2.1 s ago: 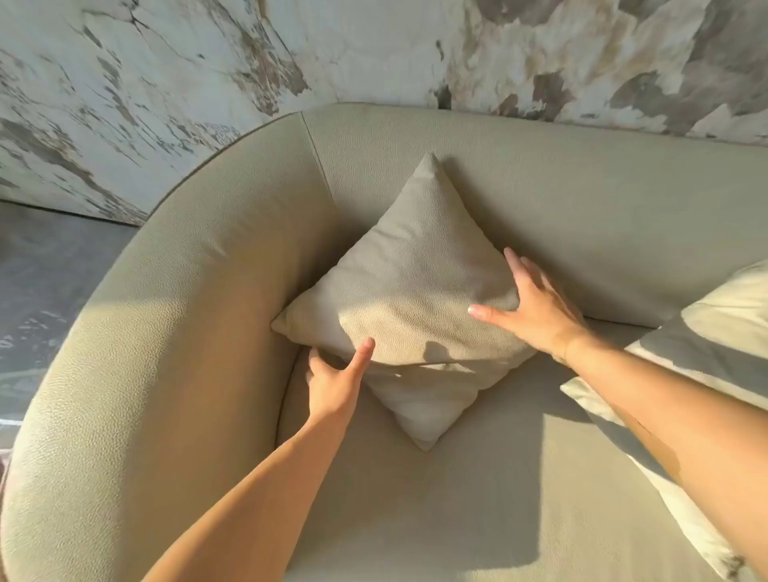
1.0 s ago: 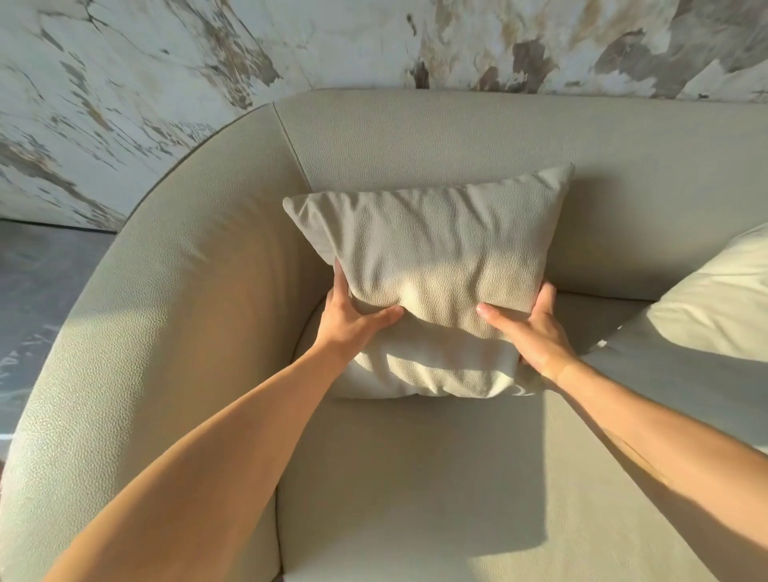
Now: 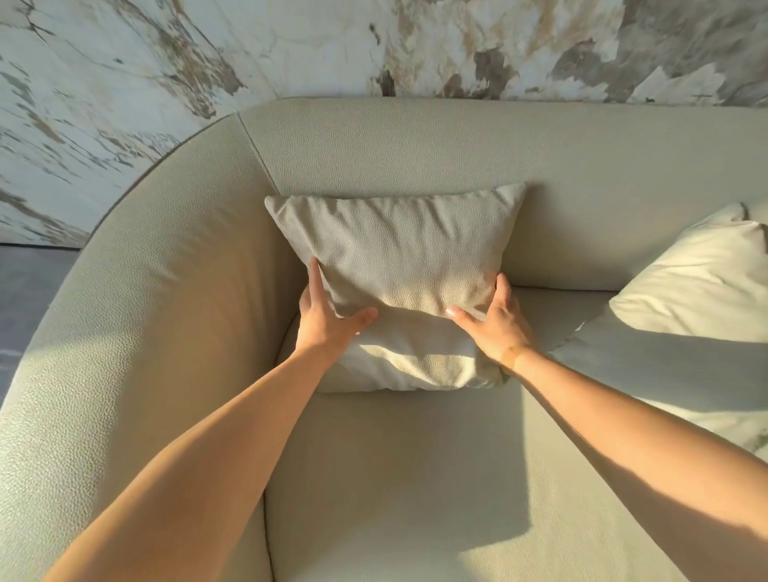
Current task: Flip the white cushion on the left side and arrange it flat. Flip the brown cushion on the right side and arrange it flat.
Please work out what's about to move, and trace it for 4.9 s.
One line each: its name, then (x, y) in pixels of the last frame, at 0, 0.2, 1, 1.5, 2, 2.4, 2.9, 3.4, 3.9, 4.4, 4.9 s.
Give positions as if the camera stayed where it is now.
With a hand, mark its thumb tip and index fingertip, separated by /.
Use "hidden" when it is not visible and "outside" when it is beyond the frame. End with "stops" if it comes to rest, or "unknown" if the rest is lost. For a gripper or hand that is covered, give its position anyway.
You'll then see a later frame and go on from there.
off-white leather cushion: (402, 288) (384, 291) stops
cream leather cushion: (684, 330) (684, 330) (684, 330) (684, 330) (684, 330) (684, 330) (678, 345) (702, 301) (678, 304) stops
left hand: (378, 310)/(314, 256) (392, 305)/(325, 244) outside/(732, 209) outside (762, 383)/(628, 332) (679, 367)/(575, 344) (689, 338)/(599, 292) (681, 297)/(638, 212) (709, 318)/(665, 231) outside unknown
right hand: (449, 307)/(502, 269) (472, 309)/(517, 248) outside outside outside (765, 347)/outside outside outside outside outside unknown

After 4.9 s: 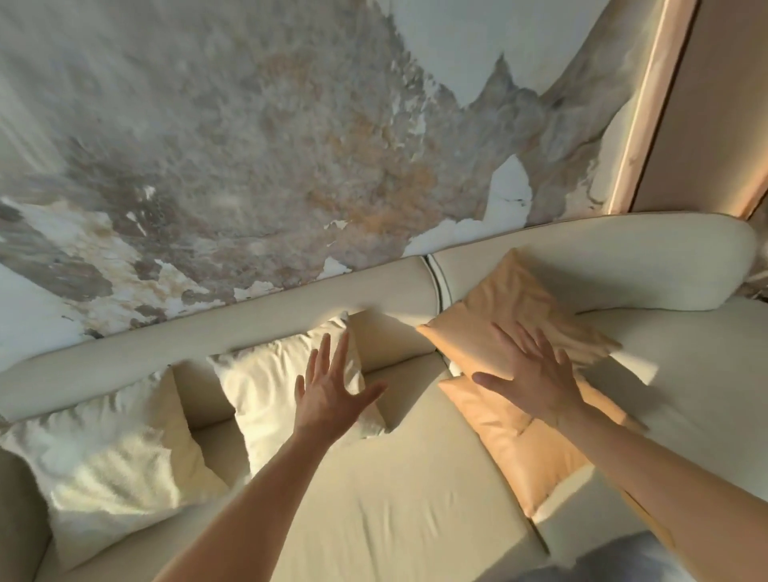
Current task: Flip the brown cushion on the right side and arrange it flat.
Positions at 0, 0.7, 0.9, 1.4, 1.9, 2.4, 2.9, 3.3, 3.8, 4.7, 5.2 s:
wrinkled brown cushion: (516, 326) (516, 326) (516, 326) (516, 326) (516, 326) (515, 333) (510, 332) (547, 304) (633, 281) (638, 297) (634, 306)
left hand: (383, 381)/(343, 331) (513, 351)/(462, 310) (517, 342)/(465, 305) (553, 323)/(497, 303) (518, 332)/(474, 334) (495, 341)/(456, 348) (511, 334)/(471, 331) (567, 308)/(515, 296) (657, 294)/(599, 269) (659, 315)/(624, 280) (660, 311)/(624, 280)
right hand: (474, 372)/(493, 320) (622, 349)/(637, 301) (618, 334)/(632, 290) (630, 295)/(628, 261) (582, 309)/(577, 284) (541, 320)/(546, 291) (544, 321)/(548, 298) (600, 304)/(602, 279) (693, 293)/(703, 272) (696, 308)/(706, 292) (692, 308)/(711, 284)

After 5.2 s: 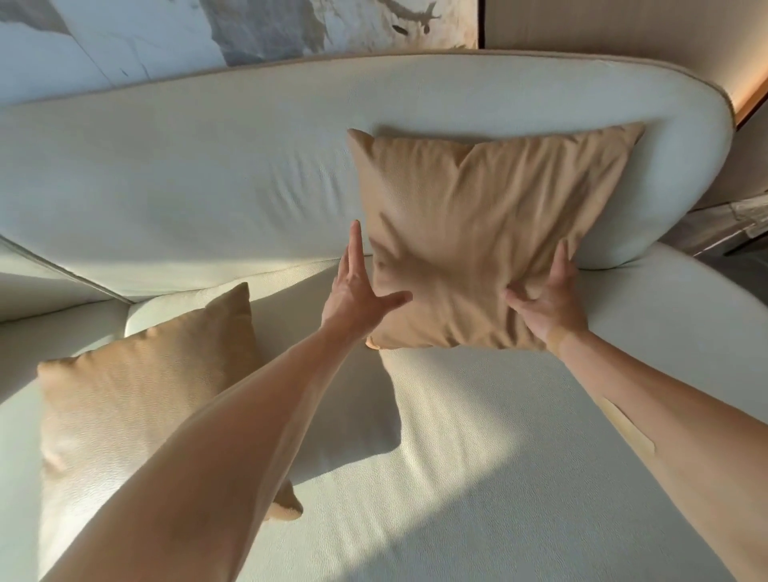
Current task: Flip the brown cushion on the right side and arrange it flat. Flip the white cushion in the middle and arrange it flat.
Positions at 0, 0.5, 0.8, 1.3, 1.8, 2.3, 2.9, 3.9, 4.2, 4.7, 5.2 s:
smooth tan-brown cushion: (150, 420) (150, 420) (150, 420) (150, 420) (135, 430) (71, 286) (95, 288) (95, 309) stops
left hand: (411, 295)/(353, 218) (198, 360)/(122, 291) (74, 407)/(7, 352) (70, 446)/(33, 413) (49, 435)/(34, 395) (22, 335)/outside (37, 327)/outside outside unknown
right hand: (501, 289)/(564, 242) (302, 326)/(346, 260) (179, 377)/(227, 307) (159, 394)/(220, 324) (154, 385)/(224, 307) (115, 301)/(177, 206) (118, 305)/(175, 214) outside unknown

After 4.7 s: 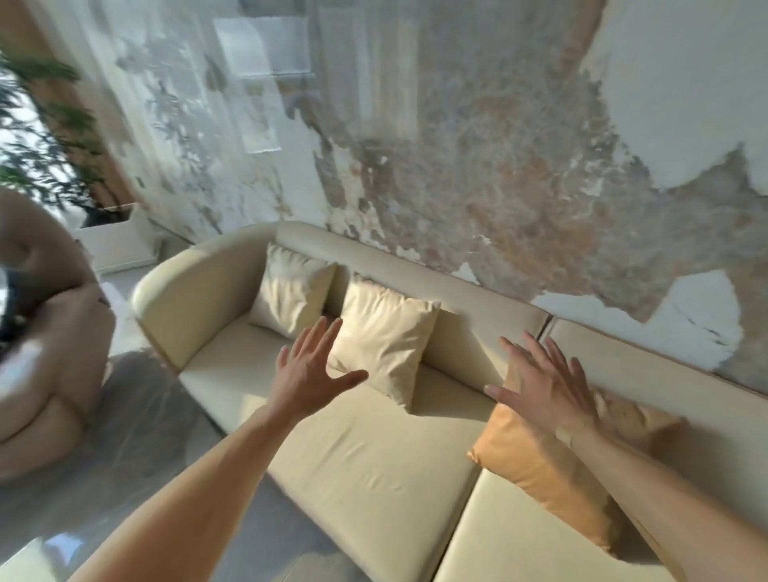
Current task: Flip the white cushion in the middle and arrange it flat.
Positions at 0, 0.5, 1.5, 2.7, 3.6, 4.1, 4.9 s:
left hand: (358, 371)/(330, 314) (186, 329)/(157, 287) (215, 251)/(207, 224) (262, 283)/(270, 259) (272, 286)/(277, 258) (271, 285)/(274, 256) (328, 315)/(331, 283)
right hand: (480, 380)/(496, 332) (290, 323)/(306, 283) (275, 252)/(296, 232) (283, 293)/(311, 278) (290, 296)/(319, 290) (292, 296)/(319, 285) (363, 337)/(393, 319)

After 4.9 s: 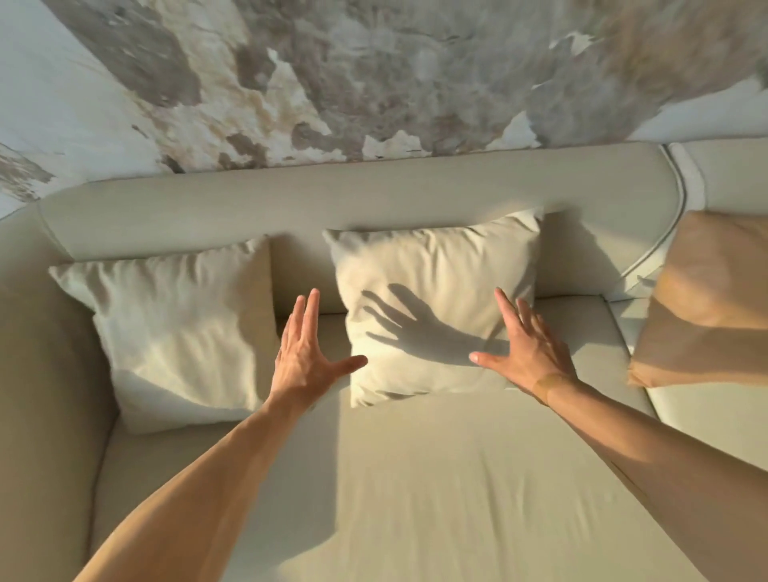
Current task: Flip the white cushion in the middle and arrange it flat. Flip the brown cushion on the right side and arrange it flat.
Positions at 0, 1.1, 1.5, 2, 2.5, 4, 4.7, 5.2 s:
cream leather cushion: (434, 306) (457, 300) (461, 299) (457, 304) (465, 301) (458, 311) stops
left hand: (367, 358)/(311, 289) (433, 336)/(376, 276) (442, 338)/(386, 274) (437, 339)/(382, 278) (438, 339)/(387, 276) (572, 471)/(432, 244) outside outside
right hand: (470, 354)/(502, 286) (498, 334)/(547, 269) (506, 333)/(553, 270) (501, 333)/(546, 272) (510, 332)/(555, 271) outside outside outside

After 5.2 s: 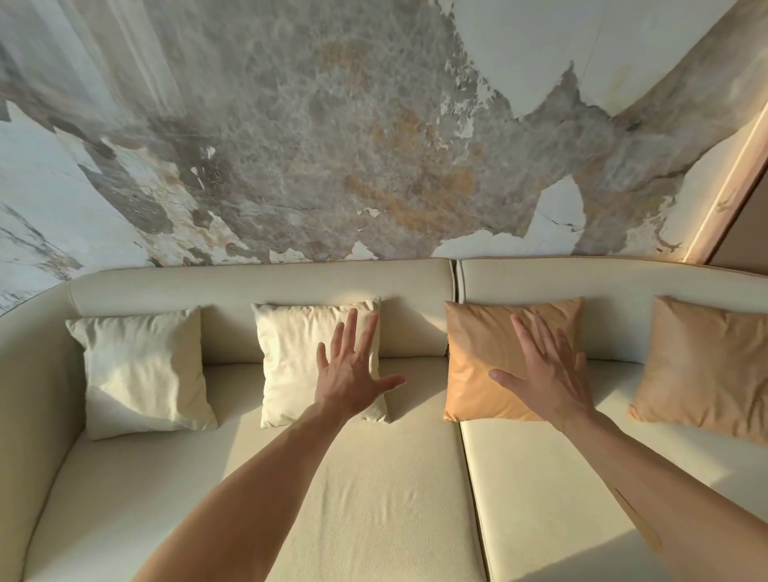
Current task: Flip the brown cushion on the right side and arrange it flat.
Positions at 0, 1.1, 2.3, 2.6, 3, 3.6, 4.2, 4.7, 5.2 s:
left hand: (403, 377)/(371, 312) (491, 379)/(455, 339) (486, 373)/(457, 330) (484, 370)/(454, 330) (500, 359)/(477, 318) (591, 351)/(567, 299) (721, 363)/(677, 312) (726, 368)/(691, 321) (707, 392)/(672, 346)
right hand: (492, 368)/(518, 314) (548, 377)/(572, 333) (531, 372)/(562, 333) (535, 371)/(563, 332) (557, 366)/(575, 329) (657, 367)/(675, 328) outside outside outside

